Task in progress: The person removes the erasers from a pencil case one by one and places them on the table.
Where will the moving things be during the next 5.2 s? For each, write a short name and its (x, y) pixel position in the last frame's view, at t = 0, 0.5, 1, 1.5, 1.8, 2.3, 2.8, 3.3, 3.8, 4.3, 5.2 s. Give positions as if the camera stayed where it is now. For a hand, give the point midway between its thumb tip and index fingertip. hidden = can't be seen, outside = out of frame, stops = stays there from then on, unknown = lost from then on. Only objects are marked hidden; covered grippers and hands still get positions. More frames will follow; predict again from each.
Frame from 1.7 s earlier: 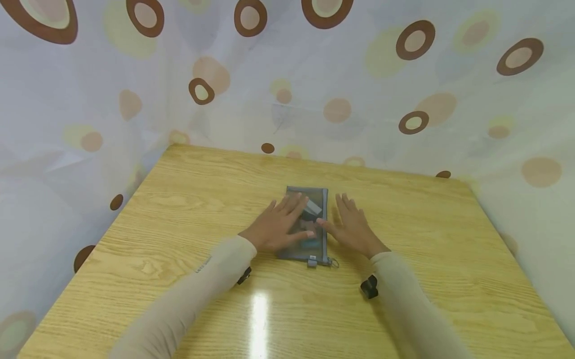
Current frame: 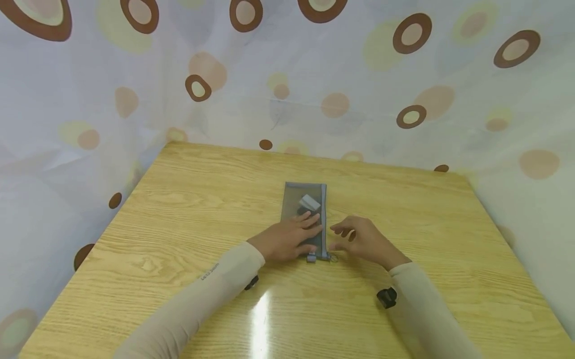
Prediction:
right hand: (334, 236) (337, 254) (338, 252) (338, 248) (338, 249) (338, 246) (338, 241) (337, 237) (337, 237) (337, 234) (336, 230)

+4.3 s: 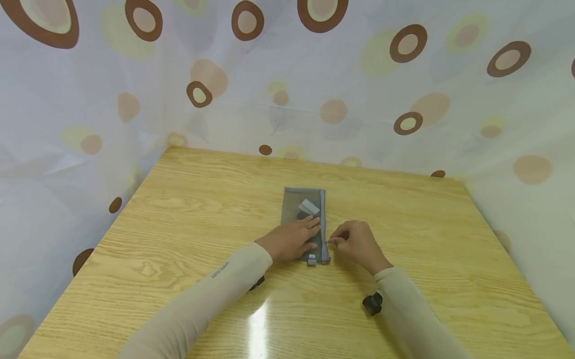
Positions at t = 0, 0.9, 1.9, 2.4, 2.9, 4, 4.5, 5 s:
right hand: (336, 238) (336, 234) (337, 228) (337, 227) (338, 226) (338, 220) stops

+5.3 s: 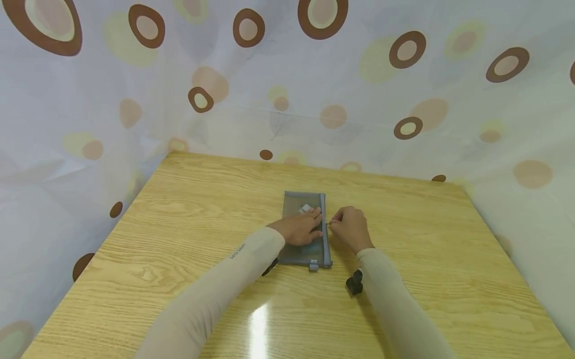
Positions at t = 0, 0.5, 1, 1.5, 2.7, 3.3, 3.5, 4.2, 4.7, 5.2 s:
right hand: (338, 221) (336, 219) (337, 218) (339, 214) (335, 212) (339, 208) (338, 206) (335, 209) (338, 205) (337, 204)

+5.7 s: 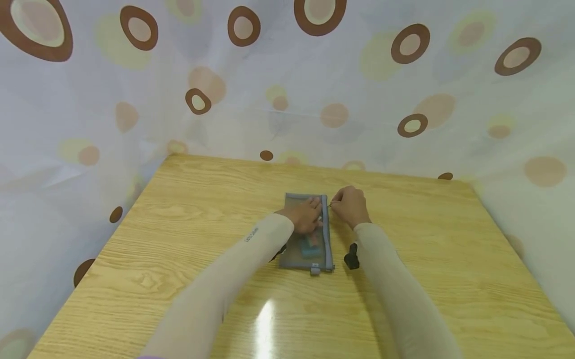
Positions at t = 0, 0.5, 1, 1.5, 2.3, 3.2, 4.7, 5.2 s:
left hand: (327, 212) (327, 213) (327, 213) (327, 213) (326, 212) (331, 209) (336, 223) (334, 220)
right hand: (339, 203) (339, 200) (339, 197) (338, 196) (339, 198) (348, 199) (353, 208) (341, 219)

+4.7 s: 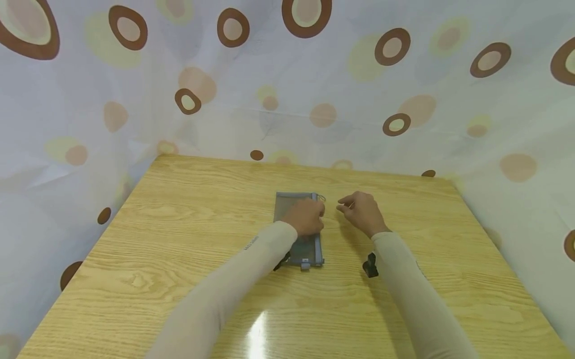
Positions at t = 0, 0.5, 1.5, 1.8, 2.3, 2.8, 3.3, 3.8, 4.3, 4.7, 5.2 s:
left hand: (326, 219) (324, 216) (321, 214) (318, 214) (316, 211) (311, 211) (309, 210) (291, 210) (287, 218) stops
right hand: (342, 204) (330, 216) (324, 225) stops

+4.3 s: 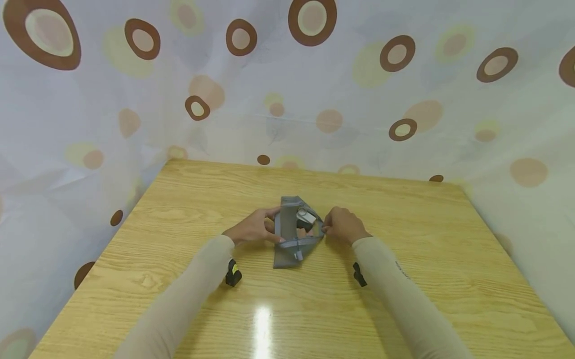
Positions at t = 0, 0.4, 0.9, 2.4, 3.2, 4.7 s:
right hand: (329, 229) (328, 229) (328, 229) (329, 228) (327, 228) (319, 218)

